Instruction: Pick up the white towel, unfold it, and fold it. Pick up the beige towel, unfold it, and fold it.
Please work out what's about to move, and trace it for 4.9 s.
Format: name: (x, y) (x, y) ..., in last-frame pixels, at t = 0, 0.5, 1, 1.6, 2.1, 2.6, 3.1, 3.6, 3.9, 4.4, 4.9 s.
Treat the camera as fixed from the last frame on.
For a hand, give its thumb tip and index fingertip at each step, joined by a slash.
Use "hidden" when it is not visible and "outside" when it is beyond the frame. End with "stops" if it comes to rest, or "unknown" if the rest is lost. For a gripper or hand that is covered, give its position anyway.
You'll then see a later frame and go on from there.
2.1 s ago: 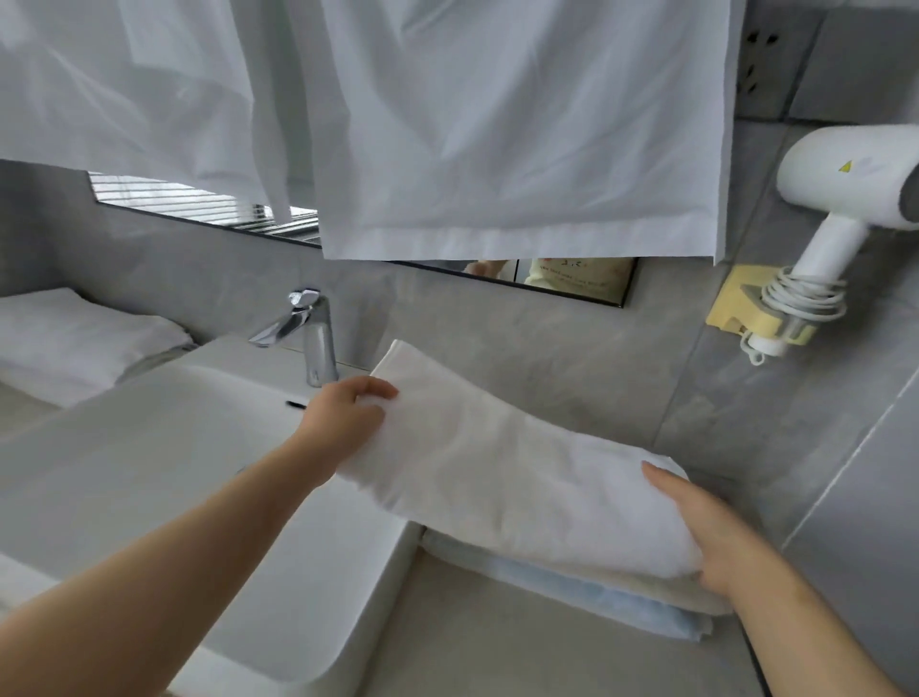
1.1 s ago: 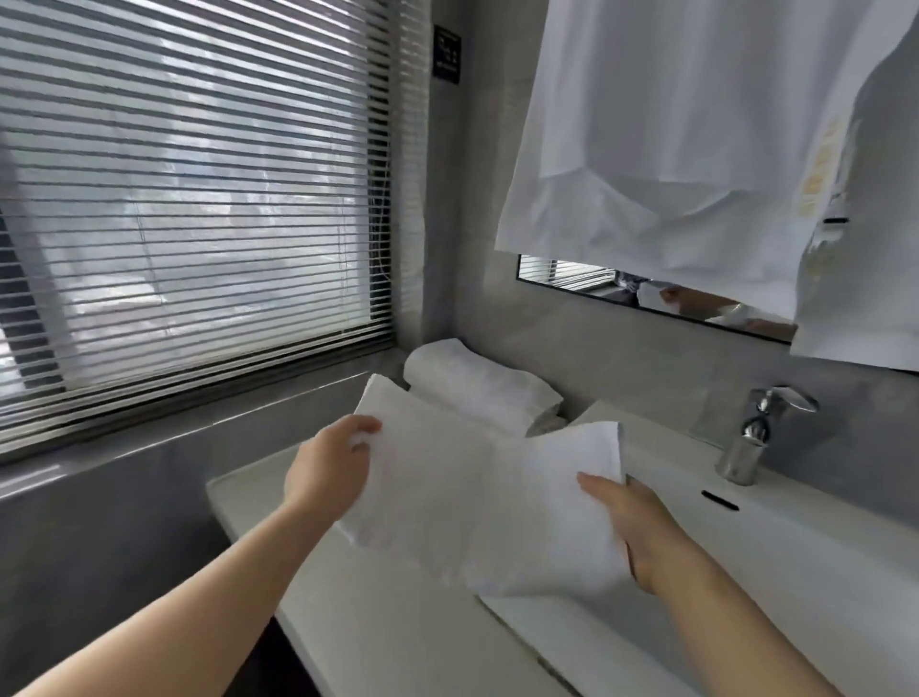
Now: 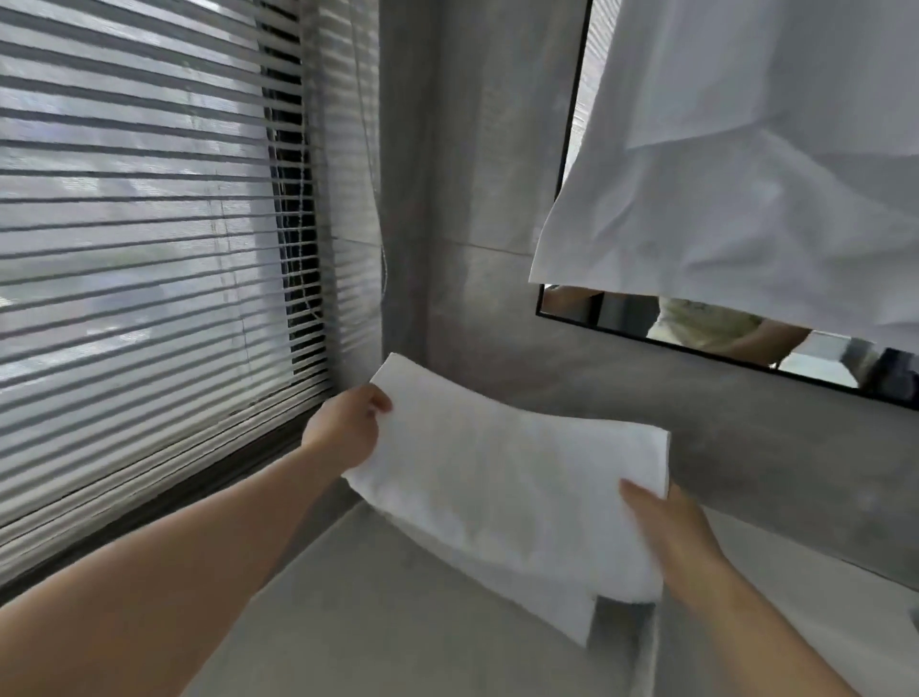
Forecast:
white towel: (510, 486) (513, 481) (516, 487) (475, 426) stops
left hand: (355, 407)/(386, 401) (394, 397)/(414, 393) (410, 424)/(417, 415) (642, 584)/(650, 549) outside outside outside outside outside outside outside
right hand: (621, 479)/(617, 470) (591, 472)/(592, 471) (599, 503)/(612, 487) (736, 637)/(731, 605) outside outside unknown

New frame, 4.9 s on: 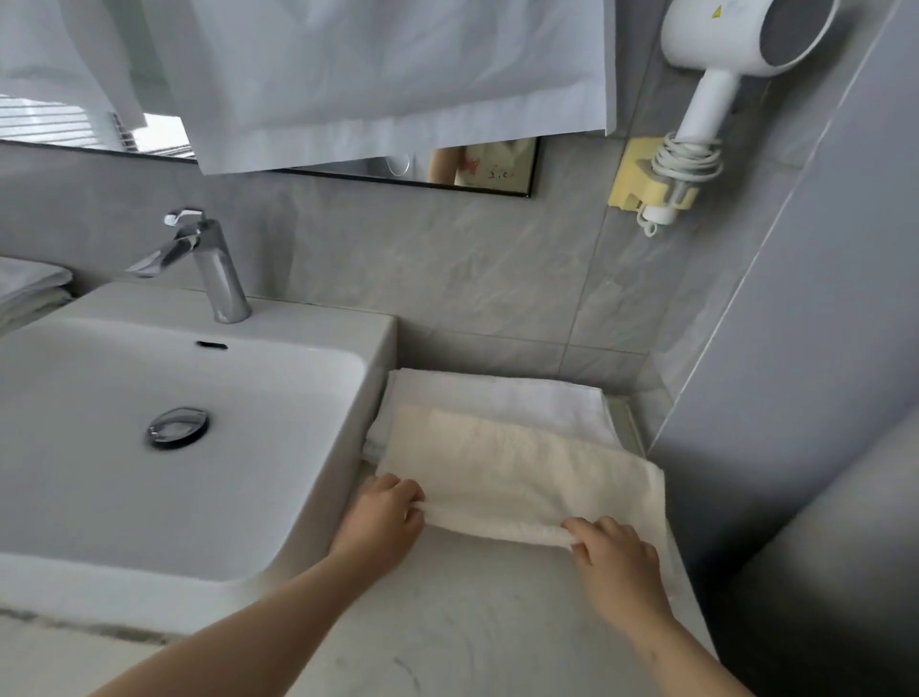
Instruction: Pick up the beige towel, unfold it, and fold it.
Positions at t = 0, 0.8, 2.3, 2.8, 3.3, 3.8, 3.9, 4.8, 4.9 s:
beige towel: (520, 480) (515, 585) (197, 462) outside outside outside outside outside outside
left hand: (414, 496)/(421, 487) (376, 553)/(360, 533) outside outside outside outside outside outside outside
right hand: (573, 529)/(554, 509) (623, 613)/(670, 584) (270, 360)/(272, 373) outside outside outside outside (1, 241)/(13, 254) (11, 247)/(25, 261)

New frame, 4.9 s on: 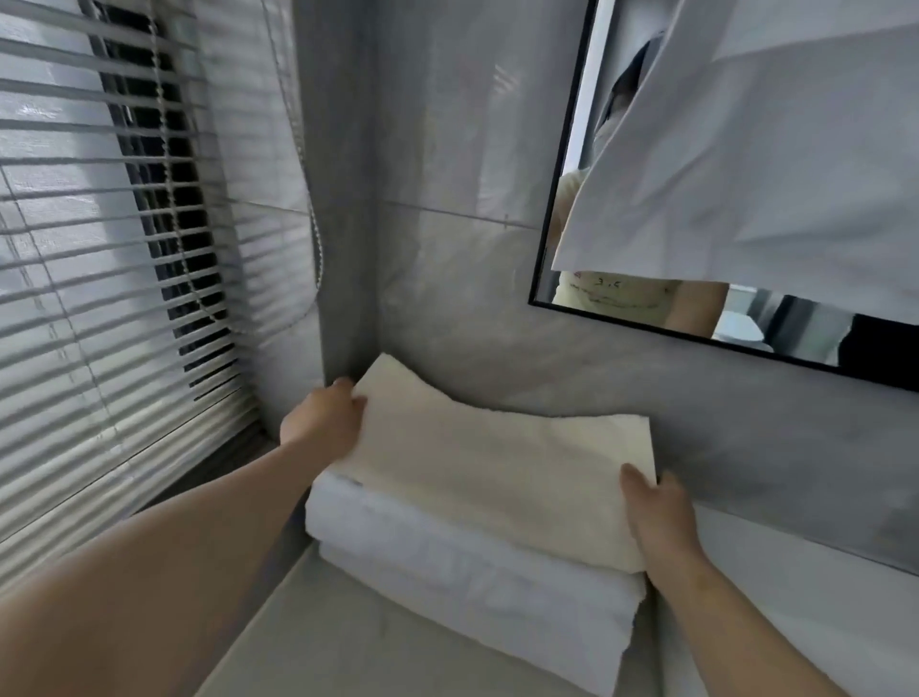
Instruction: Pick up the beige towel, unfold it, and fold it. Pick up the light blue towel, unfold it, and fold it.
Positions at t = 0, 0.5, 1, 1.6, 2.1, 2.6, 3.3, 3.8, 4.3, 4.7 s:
beige towel: (491, 471) (496, 479) (464, 444) stops
left hand: (358, 388)/(346, 397) (372, 416)/(381, 389) (510, 547)/(517, 506) outside outside unknown
right hand: (624, 464)/(629, 481) (602, 514)/(626, 500) (614, 614)/(618, 550) outside outside unknown

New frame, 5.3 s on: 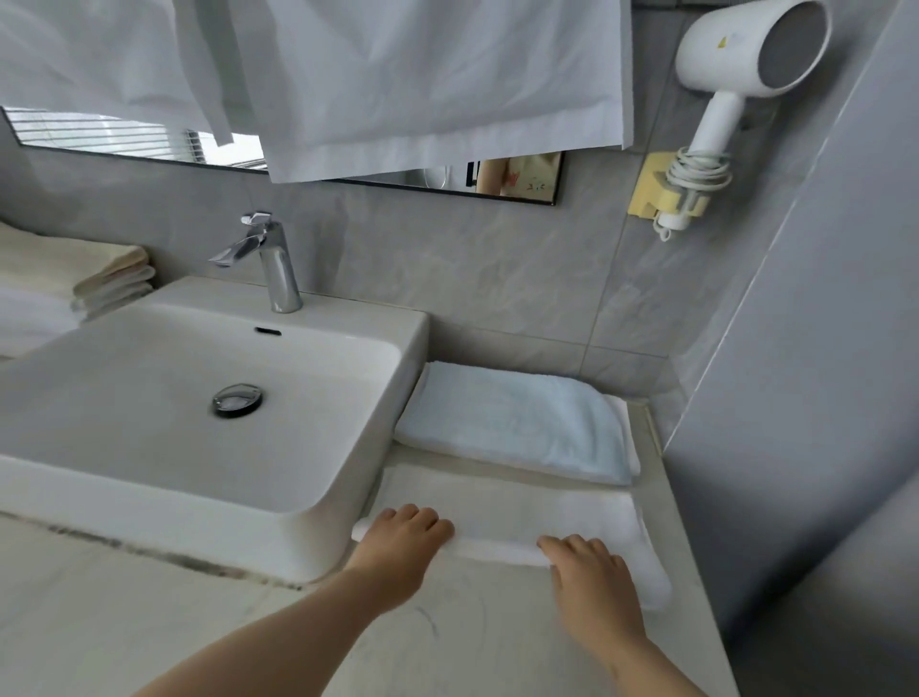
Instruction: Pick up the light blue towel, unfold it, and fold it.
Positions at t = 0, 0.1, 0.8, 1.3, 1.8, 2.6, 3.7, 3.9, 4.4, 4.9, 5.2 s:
white towel: (514, 520) (511, 539) (506, 579) (508, 589) (445, 456) outside outside outside outside (22, 248) (47, 260)
left hand: (400, 598)/(439, 564) (410, 558)/(446, 538) (396, 572)/(378, 531) (408, 523)/(385, 531) (363, 393)/(357, 405) outside outside outside outside outside outside
right hand: (554, 637)/(535, 589) (542, 632)/(528, 595) (567, 615)/(620, 582) (604, 577)/(620, 578) (502, 411)/(513, 421) outside outside outside (15, 215)/(19, 227) (66, 215)/(73, 226) (91, 235)/(104, 245)

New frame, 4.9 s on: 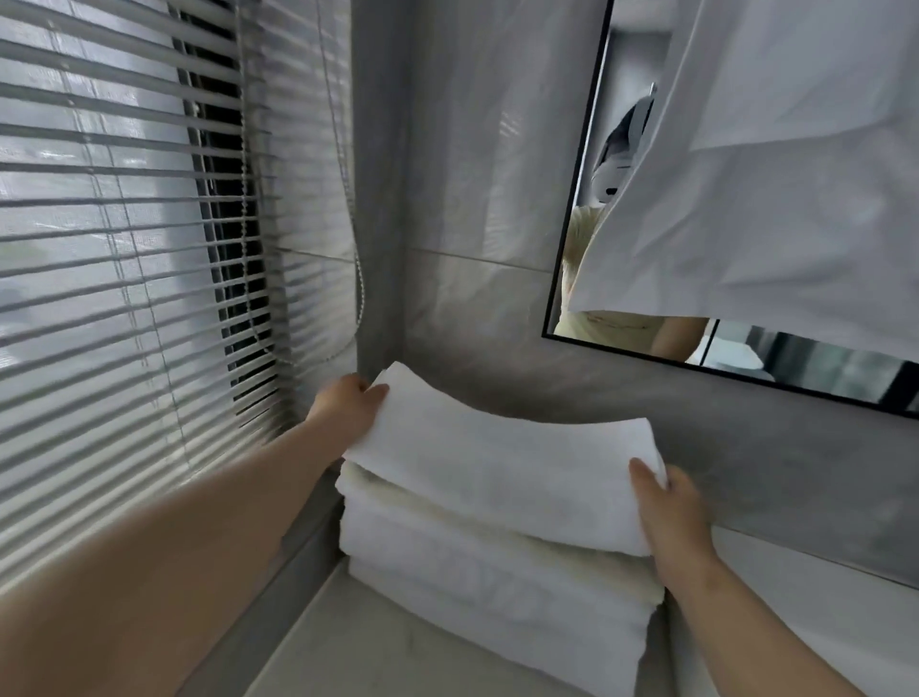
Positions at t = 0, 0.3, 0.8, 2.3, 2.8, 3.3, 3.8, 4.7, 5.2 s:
white towel: (503, 471) (512, 483) (511, 487) (471, 439) stops
left hand: (380, 381)/(370, 402) (398, 399)/(386, 404) (391, 442)/(405, 413) outside outside unknown
right hand: (633, 456)/(630, 469) (630, 475)/(630, 485) (626, 520)/(640, 488) outside outside unknown

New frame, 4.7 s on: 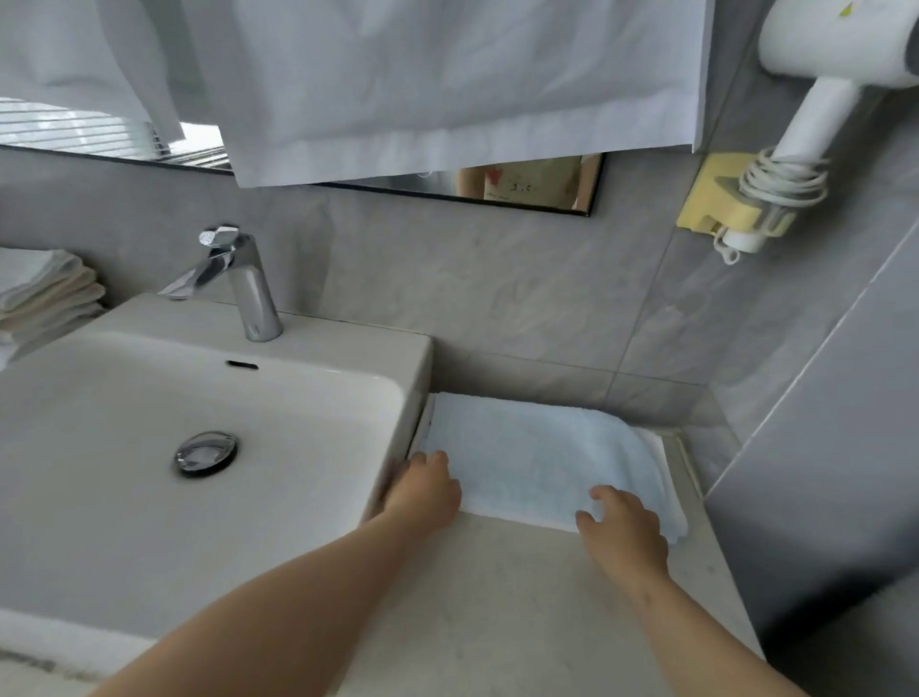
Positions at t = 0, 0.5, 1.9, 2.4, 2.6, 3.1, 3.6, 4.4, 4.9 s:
light blue towel: (546, 460) (542, 469) (544, 624) (548, 669) (538, 671) (468, 542) (64, 552) outside outside
left hand: (449, 475)/(441, 461) (451, 484)/(445, 473) (431, 641)/(409, 686) (416, 670)/(377, 615) (430, 683)/(400, 638) (344, 514)/(347, 522) outside outside outside
right hand: (581, 502)/(591, 481) (574, 502)/(571, 472) outside outside outside (537, 518)/(556, 506) outside/(16, 399) outside outside

